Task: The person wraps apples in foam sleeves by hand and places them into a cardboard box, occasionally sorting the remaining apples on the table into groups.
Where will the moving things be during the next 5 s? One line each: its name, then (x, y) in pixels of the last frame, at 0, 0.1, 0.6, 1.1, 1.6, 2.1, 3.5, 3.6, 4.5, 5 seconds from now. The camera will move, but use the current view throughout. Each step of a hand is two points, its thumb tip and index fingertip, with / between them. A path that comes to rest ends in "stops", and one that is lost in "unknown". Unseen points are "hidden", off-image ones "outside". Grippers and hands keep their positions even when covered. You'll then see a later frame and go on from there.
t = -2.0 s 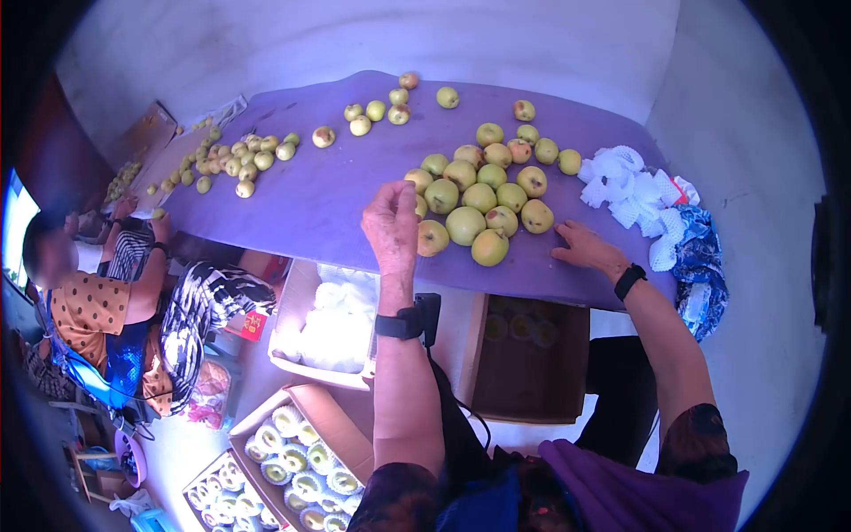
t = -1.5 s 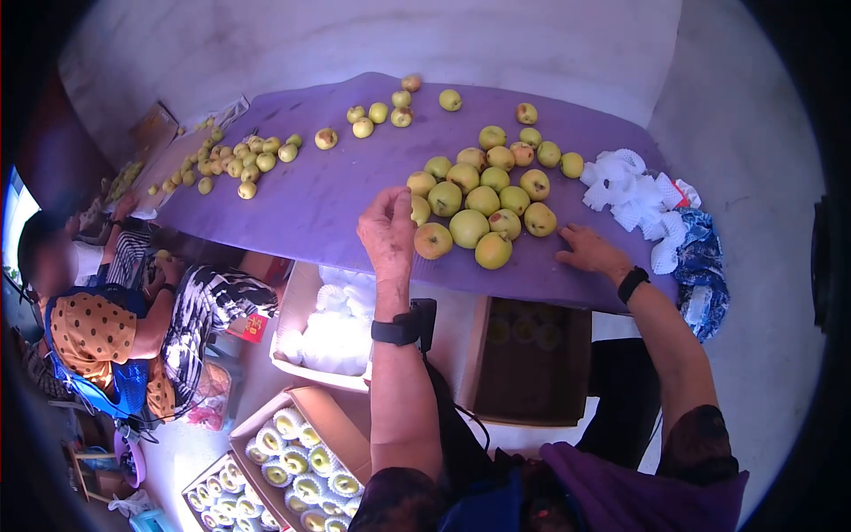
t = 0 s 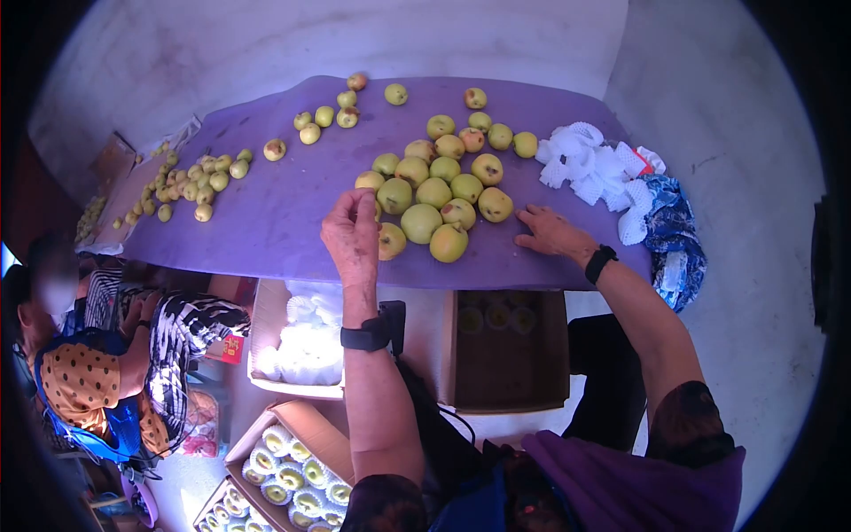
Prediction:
white foam net sleeve: (555, 174) (555, 174) (555, 174) (555, 174) (555, 174) (550, 182) (502, 219) (502, 217) (474, 236) (473, 247)
left hand: (367, 195)/(371, 195) (368, 195)/(372, 194) (369, 192)/(371, 193) (390, 187)/(389, 211) (524, 258)/(511, 264) (522, 257)/(507, 264) (491, 237)/(485, 217) (495, 234)/(486, 218) (459, 242)/(451, 223) (459, 250)/(461, 223)

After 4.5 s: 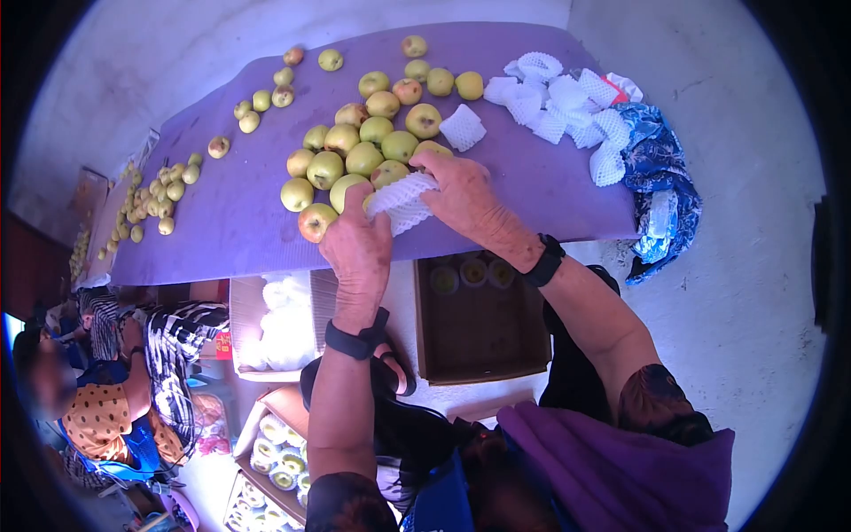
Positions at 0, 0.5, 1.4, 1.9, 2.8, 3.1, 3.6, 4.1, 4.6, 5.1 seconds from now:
white foam net sleeve: (403, 202) (403, 215) (333, 201) (372, 204) (350, 233) (335, 231) (336, 220) (360, 211) (352, 202) (369, 192)
white foam net sleeve: (463, 128) (463, 128) (465, 109) (490, 103) stops
yellow-green apple with red blush: (432, 154) (432, 154) (432, 154) (432, 154) (432, 154) (432, 154) (430, 167) (429, 177) (435, 152) (395, 191)
left hand: (381, 213)/(369, 194) (383, 223)/(378, 192) (309, 198)/(298, 176) (358, 190)/(341, 187) (329, 217)/(318, 205) (314, 218)/(305, 204) (316, 212)/(304, 204) (339, 203)/(321, 195) (329, 201)/(311, 197) (358, 191)/(346, 184)
right hand: (420, 194)/(415, 168) (415, 208)/(409, 189) (476, 141)/(474, 132) (455, 139)/(453, 113) (378, 219)/(378, 196) (440, 144)/(441, 120) (432, 175)/(428, 146) (434, 192)/(426, 158) (438, 173)/(438, 135) (408, 210)/(390, 161)

